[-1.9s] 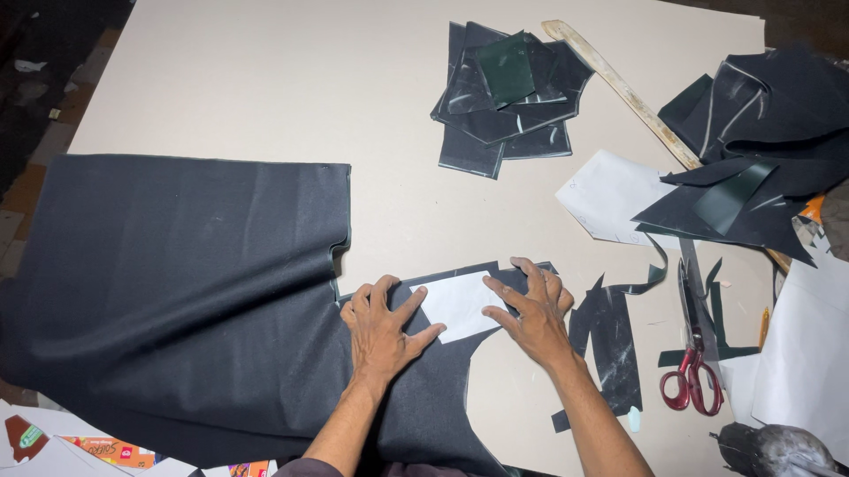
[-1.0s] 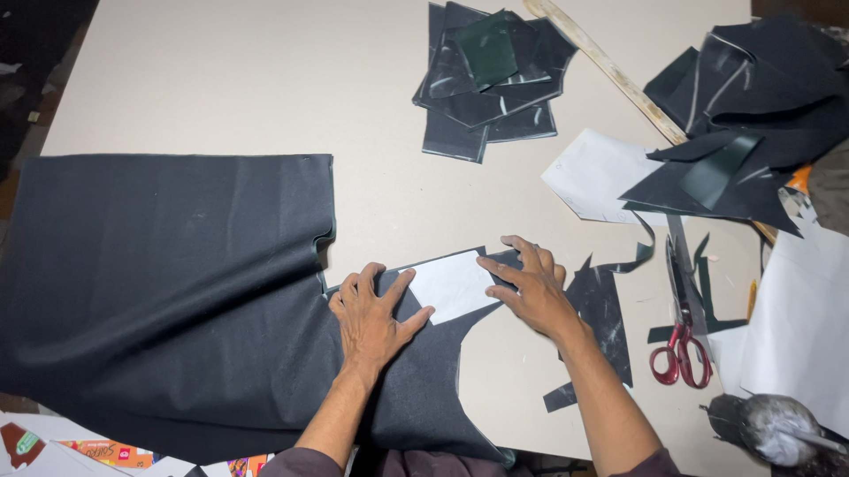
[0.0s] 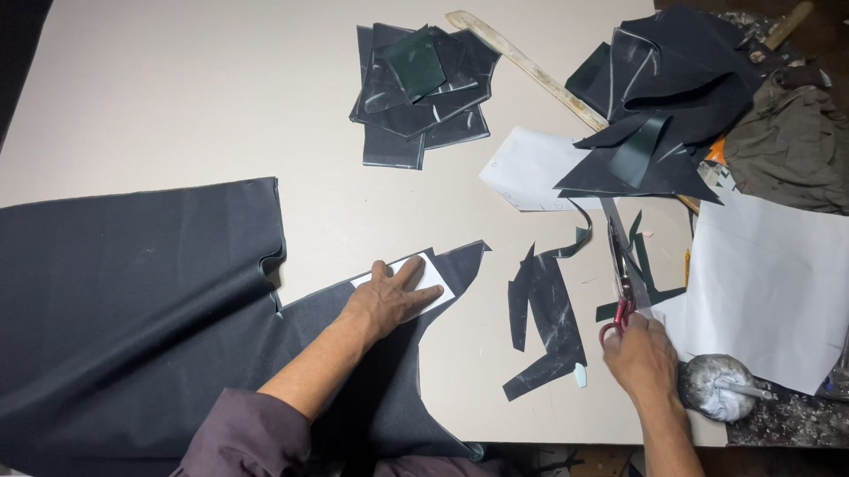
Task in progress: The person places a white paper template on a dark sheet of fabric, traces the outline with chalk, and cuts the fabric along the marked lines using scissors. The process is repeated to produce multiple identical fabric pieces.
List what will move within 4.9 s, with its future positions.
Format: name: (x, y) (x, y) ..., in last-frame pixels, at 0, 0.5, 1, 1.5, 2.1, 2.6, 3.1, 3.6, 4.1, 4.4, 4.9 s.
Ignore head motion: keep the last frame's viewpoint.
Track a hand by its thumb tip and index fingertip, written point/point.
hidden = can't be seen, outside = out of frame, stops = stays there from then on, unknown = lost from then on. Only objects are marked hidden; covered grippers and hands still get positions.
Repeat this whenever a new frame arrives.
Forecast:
red-handled scissors: (622, 299) (524, 367) (496, 348) (498, 327) (489, 318) (479, 309) (565, 312) (517, 265) (512, 256) (499, 263) (496, 263)
left hand: (389, 303)/(442, 288) (392, 305)/(437, 282) (395, 309)/(440, 273) (402, 307)/(442, 274) (400, 306)/(436, 264) stops
right hand: (611, 332)/(631, 325) (567, 375)/(555, 387) (507, 369)/(514, 389) (498, 353)/(521, 366) (484, 343)/(514, 358) (470, 338)/(505, 351) (582, 328)/(608, 336) (543, 280)/(562, 261) (534, 258)/(554, 250) (531, 273)/(545, 251) (535, 280)/(544, 247)

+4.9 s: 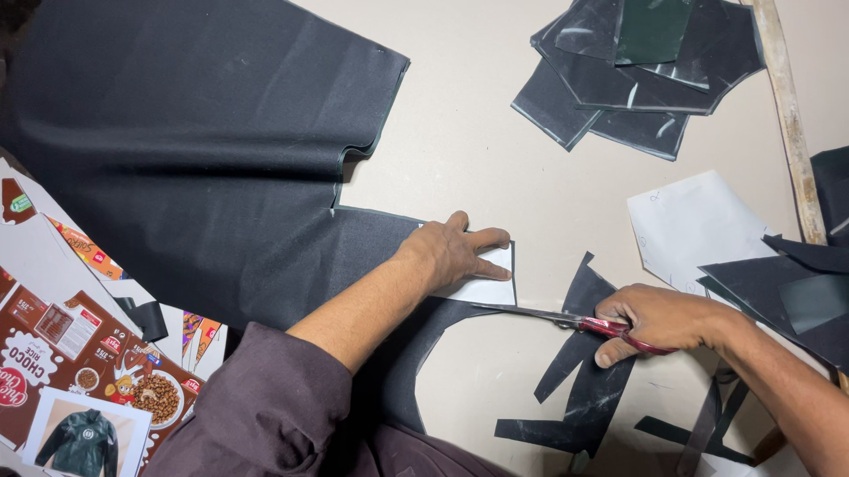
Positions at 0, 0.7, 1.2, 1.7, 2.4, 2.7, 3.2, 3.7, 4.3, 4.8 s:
red-handled scissors: (573, 321) (552, 316) (535, 317) (531, 314) (509, 351) (454, 394) (438, 396) (441, 391) (434, 380) (403, 411)
small white rectangular paper template: (470, 269) (470, 266) (472, 265) (469, 268) (474, 267) (482, 278) (480, 292) (484, 297) (477, 298) (479, 291)
left hand: (435, 271)/(509, 278) (440, 269)/(511, 278) (440, 273)/(509, 279) (439, 270)/(507, 277) (438, 265)/(516, 275) (440, 280)/(518, 289) (491, 293)/(524, 276) (499, 298)/(527, 278) (450, 276)/(513, 308) (460, 278)/(522, 298)
right hand: (600, 369)/(638, 344) (574, 359)/(610, 340) (559, 363)/(595, 344) (551, 358)/(580, 340) (510, 393)/(557, 389) (446, 419)/(458, 449) (430, 413)/(434, 450) (424, 414)/(439, 441) (414, 376)/(428, 408) (392, 464)/(432, 456)

